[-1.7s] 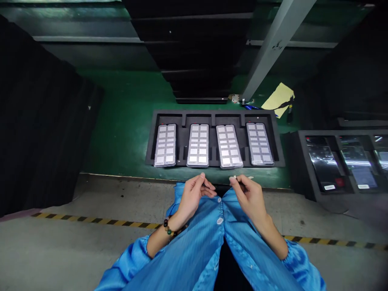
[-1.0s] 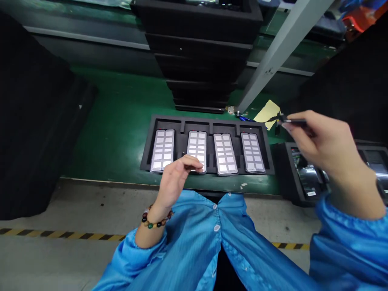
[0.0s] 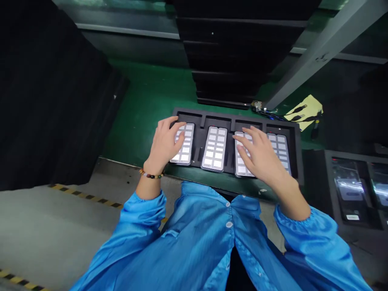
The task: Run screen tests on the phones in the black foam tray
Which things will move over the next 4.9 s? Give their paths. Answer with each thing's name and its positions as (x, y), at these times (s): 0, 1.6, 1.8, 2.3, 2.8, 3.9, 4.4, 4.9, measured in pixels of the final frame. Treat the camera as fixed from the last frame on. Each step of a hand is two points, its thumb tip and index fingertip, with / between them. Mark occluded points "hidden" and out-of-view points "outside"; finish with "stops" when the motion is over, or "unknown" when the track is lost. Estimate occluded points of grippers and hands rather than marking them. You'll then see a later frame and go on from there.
black foam tray: (231, 146) (227, 152) (228, 152) (233, 154) stops
left hand: (183, 135)/(186, 126) (163, 151)/(164, 155) (165, 148)/(165, 143) (170, 137)/(175, 127) (170, 151)/(173, 139) (170, 172)/(172, 165) stops

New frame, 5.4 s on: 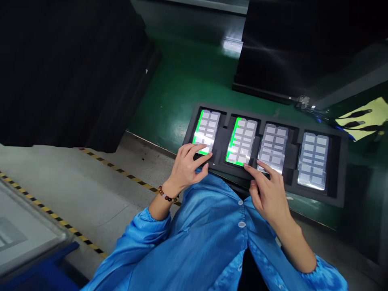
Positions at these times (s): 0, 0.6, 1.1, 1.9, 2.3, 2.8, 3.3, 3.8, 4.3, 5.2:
left hand: (205, 164)/(212, 155) (201, 152)/(213, 142) (206, 136)/(217, 125) (201, 119)/(205, 112) (201, 119)/(203, 112) (205, 122)/(211, 114) (201, 140)/(208, 129) (196, 157)/(204, 150) (195, 157)/(203, 151) (206, 156)/(210, 146)
right hand: (254, 183)/(244, 167) (252, 169)/(247, 152) (253, 146)/(251, 132) (245, 135)/(240, 120) (257, 138)/(254, 125) (250, 137)/(243, 122) (249, 156)/(241, 143) (249, 176)/(236, 164) (251, 149)/(242, 136) (240, 167)/(230, 149)

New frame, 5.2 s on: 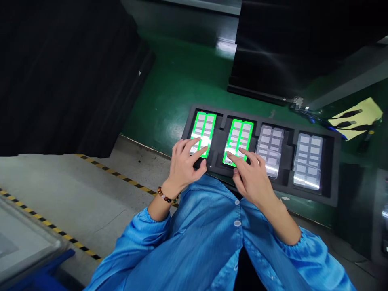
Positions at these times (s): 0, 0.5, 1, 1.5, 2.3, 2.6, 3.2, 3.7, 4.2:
left hand: (203, 159)/(207, 148) (191, 151)/(195, 142) (193, 147)/(197, 139) (207, 147)/(211, 137) (198, 139)/(200, 128) (201, 135)/(203, 124) (195, 129)/(196, 120) (194, 128)/(195, 117) (196, 126)/(195, 115)
right hand: (237, 170)/(227, 152) (247, 167)/(240, 152) (251, 166)/(244, 151) (240, 157)/(233, 144) (250, 152)/(242, 139) (246, 143)/(241, 131) (252, 145)/(247, 133) (250, 149)/(244, 136) (274, 158)/(269, 144)

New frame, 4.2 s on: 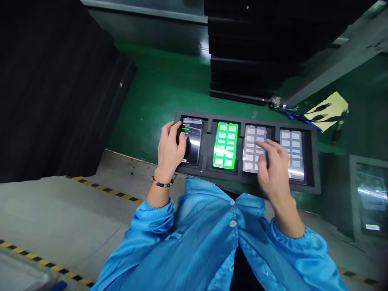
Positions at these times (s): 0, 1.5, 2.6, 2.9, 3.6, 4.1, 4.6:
left hand: (182, 134)/(181, 122) (241, 140)/(245, 130) (240, 182)/(242, 169) (239, 185)/(239, 174) (249, 184)/(257, 178) (247, 172)/(259, 163) (251, 153)/(260, 142)
right hand: (259, 157)/(253, 143) (291, 152)/(283, 139) (283, 196)/(275, 181) (283, 199)/(274, 185) (306, 201)/(297, 186) (303, 186)/(294, 171) (303, 164)/(294, 151)

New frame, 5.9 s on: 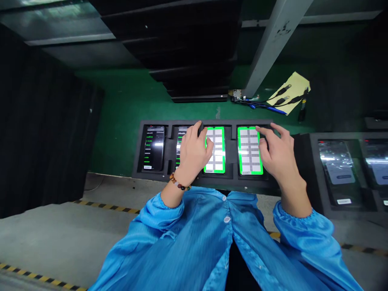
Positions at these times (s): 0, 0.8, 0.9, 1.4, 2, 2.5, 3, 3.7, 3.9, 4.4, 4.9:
left hand: (207, 139)/(207, 130) (209, 153)/(215, 143) (209, 158)/(215, 148) (210, 176)/(216, 170) (210, 179)/(215, 174) (220, 176)/(221, 165) (211, 169)/(208, 156) (217, 163)/(214, 151) (225, 162)/(224, 150) (210, 159)/(206, 149) (210, 157)/(207, 146)
right hand: (261, 140)/(254, 129) (257, 163)/(247, 146) (258, 168)/(248, 152) (264, 188)/(251, 173) (265, 187)/(252, 175) (254, 179)/(243, 163) (260, 174)/(252, 161) (257, 167)/(249, 152) (249, 165)/(240, 151) (253, 168)/(243, 155) (248, 160)/(240, 146)

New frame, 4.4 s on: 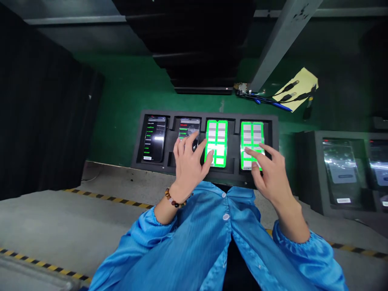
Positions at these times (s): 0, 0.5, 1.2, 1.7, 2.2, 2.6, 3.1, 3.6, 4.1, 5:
left hand: (211, 152)/(208, 142) (212, 150)/(209, 139) (216, 143)/(212, 130) (235, 144)/(231, 131) (146, 136)/(130, 128) (145, 134)/(137, 128) (137, 129)/(138, 126) (144, 131)/(140, 128) (193, 146)/(195, 132) (191, 161)/(195, 149)
right hand: (254, 163)/(246, 149) (250, 155)/(243, 141) (261, 150)/(255, 136) (267, 145)/(261, 133) (269, 150)/(268, 145) (265, 142)/(258, 131) (277, 135)/(274, 131) (277, 134)/(279, 132) (226, 146)/(224, 133) (229, 167)/(224, 154)

